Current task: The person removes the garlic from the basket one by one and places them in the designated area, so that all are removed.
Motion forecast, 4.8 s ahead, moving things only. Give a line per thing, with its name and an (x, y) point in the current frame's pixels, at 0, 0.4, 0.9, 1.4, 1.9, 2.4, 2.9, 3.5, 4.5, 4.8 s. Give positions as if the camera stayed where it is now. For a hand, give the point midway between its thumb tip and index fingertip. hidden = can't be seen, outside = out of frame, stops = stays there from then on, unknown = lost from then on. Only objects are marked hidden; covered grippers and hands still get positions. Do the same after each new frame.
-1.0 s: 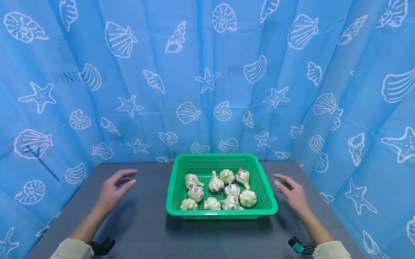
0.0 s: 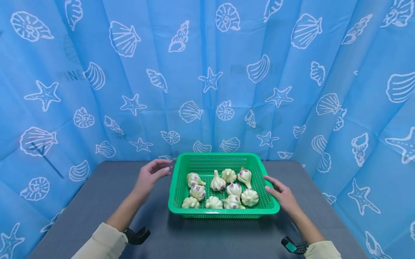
white garlic bulb with purple marks: (218, 182) (218, 182) (218, 182) (218, 182) (218, 182) (219, 183) (218, 181) (215, 174) (207, 166) (200, 167)
left hand: (174, 165) (189, 156) (198, 145) (216, 152) (223, 168) (228, 182) (226, 184) (225, 174) (215, 162) (207, 162)

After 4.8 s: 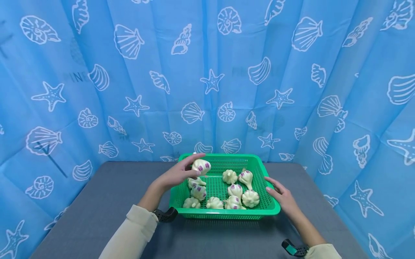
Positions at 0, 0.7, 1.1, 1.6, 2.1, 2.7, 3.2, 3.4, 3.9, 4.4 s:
white garlic bulb with purple marks: (201, 167) (179, 167) (169, 166) (161, 166) (158, 171) (159, 171) (164, 170) (168, 170) stops
left hand: (208, 163) (184, 163) (173, 162) (163, 163) (162, 168) (162, 168) (161, 167) (162, 168) (176, 166) (173, 167)

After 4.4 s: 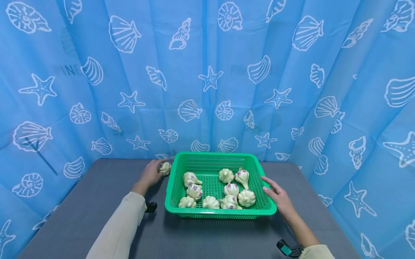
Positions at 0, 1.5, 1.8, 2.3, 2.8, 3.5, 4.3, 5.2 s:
left hand: (169, 166) (174, 156) (185, 158) (199, 154) (212, 154) (227, 163) (234, 174) (229, 179)

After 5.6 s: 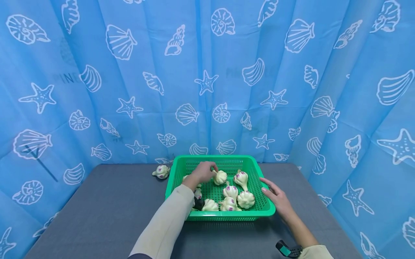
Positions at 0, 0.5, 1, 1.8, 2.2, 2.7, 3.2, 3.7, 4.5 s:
white garlic bulb: (220, 177) (215, 172) (209, 164) (183, 159) (164, 159) (151, 168) (147, 177) (147, 177) (141, 175)
left hand: (221, 174) (215, 169) (210, 158) (184, 149) (166, 147) (151, 158) (147, 168) (145, 174) (139, 180)

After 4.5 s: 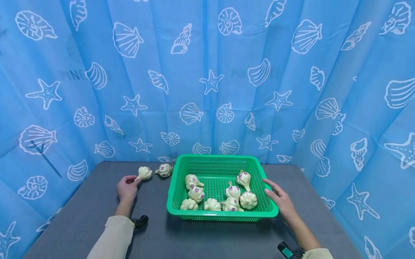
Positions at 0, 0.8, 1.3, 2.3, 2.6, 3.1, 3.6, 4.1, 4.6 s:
left hand: (142, 178) (147, 178) (147, 179) (150, 172) (157, 168) (172, 167) (197, 169) (223, 167) (237, 176)

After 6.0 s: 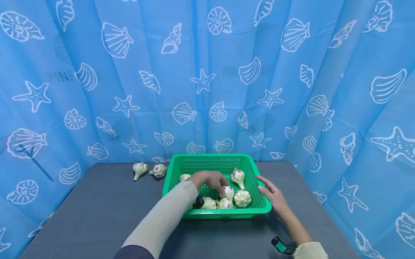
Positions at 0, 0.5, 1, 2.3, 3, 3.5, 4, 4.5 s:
white garlic bulb with purple marks: (227, 192) (223, 186) (221, 172) (179, 150) (148, 161) (145, 174) (146, 180) (148, 182)
left hand: (231, 192) (231, 183) (229, 169) (184, 147) (149, 158) (146, 171) (149, 178) (151, 179)

